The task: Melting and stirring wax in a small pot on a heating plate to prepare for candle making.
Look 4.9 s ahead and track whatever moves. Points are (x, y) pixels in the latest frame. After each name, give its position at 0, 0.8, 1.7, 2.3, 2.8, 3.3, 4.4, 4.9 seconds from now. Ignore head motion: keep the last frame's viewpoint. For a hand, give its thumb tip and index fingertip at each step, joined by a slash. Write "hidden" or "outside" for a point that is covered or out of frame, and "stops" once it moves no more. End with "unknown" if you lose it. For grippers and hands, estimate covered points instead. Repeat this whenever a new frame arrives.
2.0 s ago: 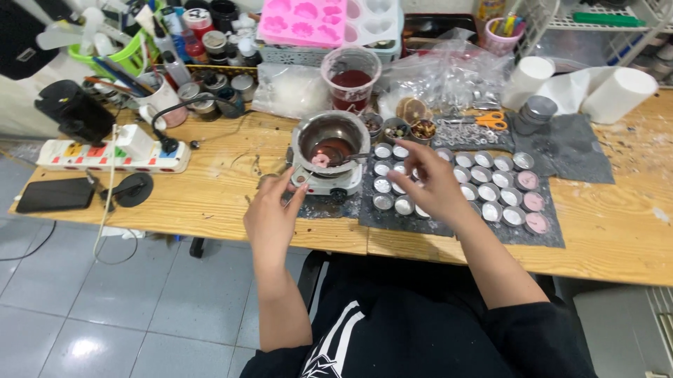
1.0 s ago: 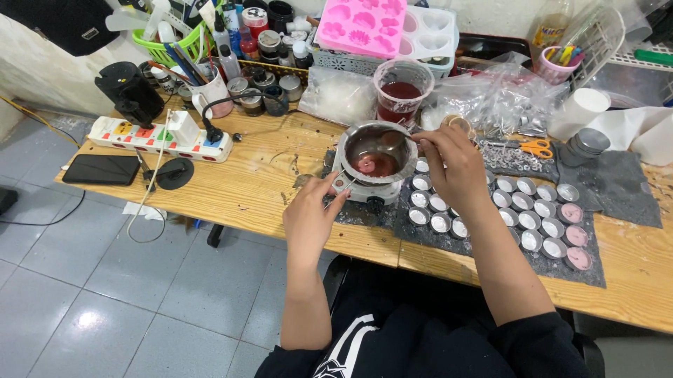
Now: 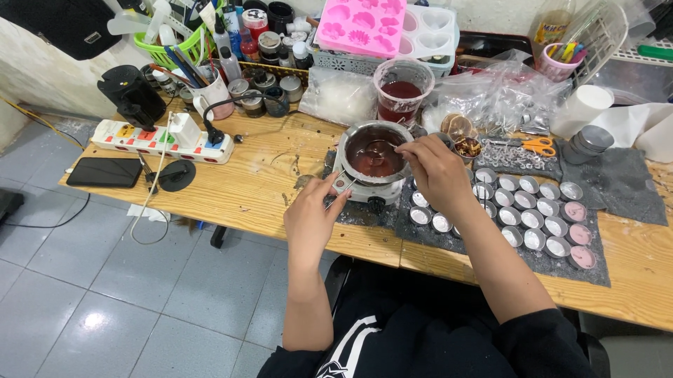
metal spoon: (389, 149) (405, 140) (402, 144) (402, 139) (403, 153) (403, 140) (400, 144) (392, 147)
right hand: (404, 154)/(402, 148) (419, 141)/(416, 138) (429, 124)/(419, 131) (414, 139)/(412, 136) (428, 139)/(423, 141) (422, 140)/(419, 137) (418, 147)/(414, 142) (408, 153)/(405, 148)

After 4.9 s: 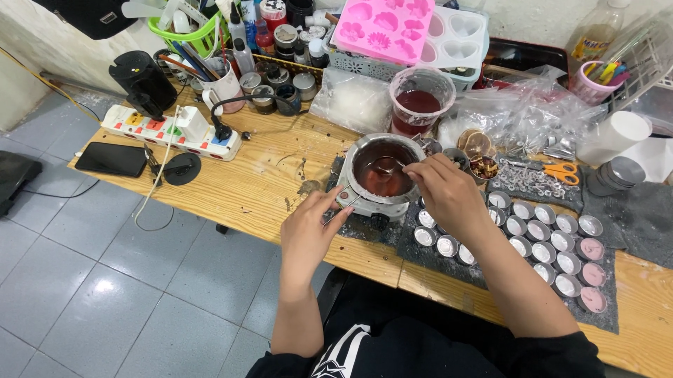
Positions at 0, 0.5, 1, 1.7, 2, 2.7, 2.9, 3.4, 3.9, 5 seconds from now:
metal spoon: (397, 165) (406, 159) (411, 162) (413, 165) (405, 169) (411, 158) (412, 158) (409, 156) (404, 156) (415, 155)
right hand: (413, 174)/(410, 168) (422, 151)/(423, 151) (426, 169)/(426, 165) (430, 164)/(430, 162) (422, 168)/(421, 166) (427, 159)/(427, 155) (425, 164)/(425, 162) (427, 163)/(426, 156) (424, 167)/(420, 161) (437, 154)/(435, 154)

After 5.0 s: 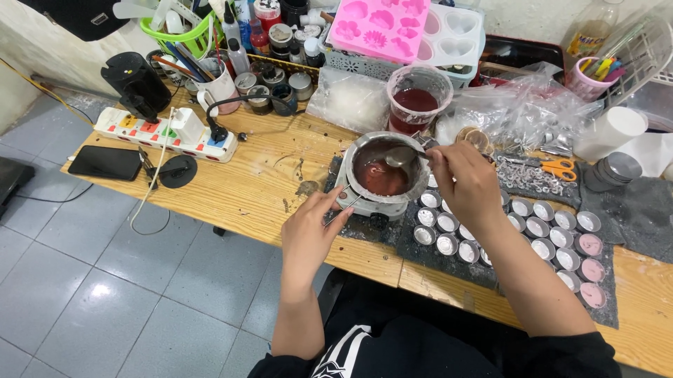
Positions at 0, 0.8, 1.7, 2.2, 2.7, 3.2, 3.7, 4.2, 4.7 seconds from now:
metal spoon: (411, 154) (410, 166) (416, 149) (411, 155) (412, 155) (412, 175) (415, 181) stops
metal tweezers: (489, 251) (489, 251) (489, 251) (489, 251) (489, 251) (489, 251) (489, 251) (494, 241) (505, 192)
right hand: (433, 153)/(431, 153) (423, 159)/(427, 159) (432, 154)/(432, 152) (426, 154)/(431, 155) (426, 156)/(429, 157) (434, 153)/(436, 159) (462, 165)/(461, 166) (486, 229)/(502, 232) (486, 172)/(491, 160)

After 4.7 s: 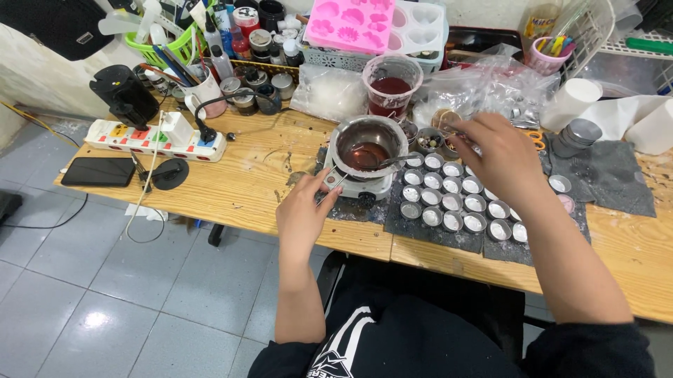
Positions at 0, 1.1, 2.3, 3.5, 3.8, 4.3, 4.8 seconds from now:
metal tweezers: (459, 135) (406, 104) (536, 117) (622, 187) (636, 187) (466, 119) (411, 138)
pink tealight candle: (566, 204) (566, 204) (566, 204) (571, 193) (576, 181) (413, 133) (381, 150)
right hand: (453, 138)/(457, 128) (438, 128)/(435, 128) (543, 134)/(547, 136) (616, 182)/(624, 182) (631, 180)/(638, 178) (461, 111)/(466, 104) (411, 135)/(416, 129)

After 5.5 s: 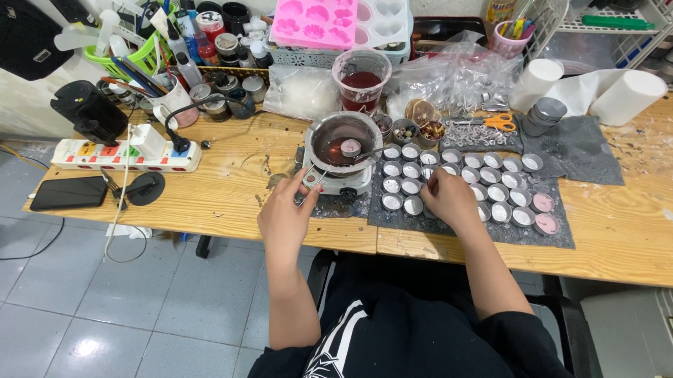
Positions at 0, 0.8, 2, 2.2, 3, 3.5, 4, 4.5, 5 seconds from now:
metal spoon: (368, 154) (368, 154) (362, 134) (350, 133) (349, 130) (353, 137) (356, 130) (351, 134) (361, 133)
pink tealight candle: (350, 148) (350, 148) (343, 152) (343, 149) (340, 143) (340, 155) (346, 147) (343, 149) (338, 155)
right hand: (425, 186)/(434, 186) (384, 172)/(384, 150) (377, 140)/(374, 134) (372, 141)/(364, 133) (369, 139)/(361, 131) (375, 142)/(367, 135) (375, 142)/(368, 135) (372, 144)/(362, 136) (376, 130)/(373, 128)

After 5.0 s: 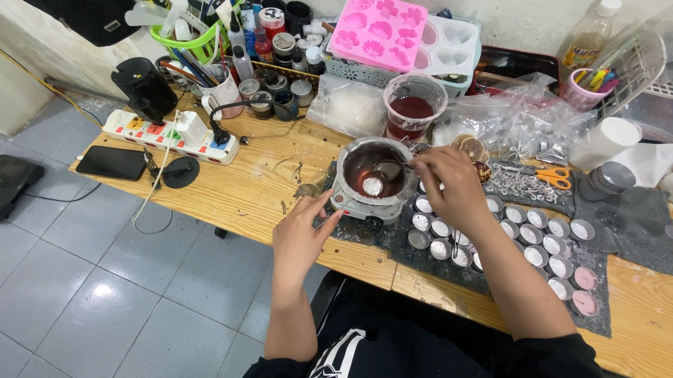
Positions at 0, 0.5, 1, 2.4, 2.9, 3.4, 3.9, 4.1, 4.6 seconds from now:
metal spoon: (401, 167) (402, 170) (402, 176) (396, 171) (396, 165) (380, 170) (399, 175) (390, 169) (406, 173)
right hand: (417, 168)/(414, 165) (421, 165)/(415, 164) (430, 156)/(418, 161) (409, 174)/(409, 169) (409, 170)/(408, 165) (396, 184)/(395, 176) (410, 176)/(409, 170) (409, 176)/(406, 170) (429, 168)/(426, 167)

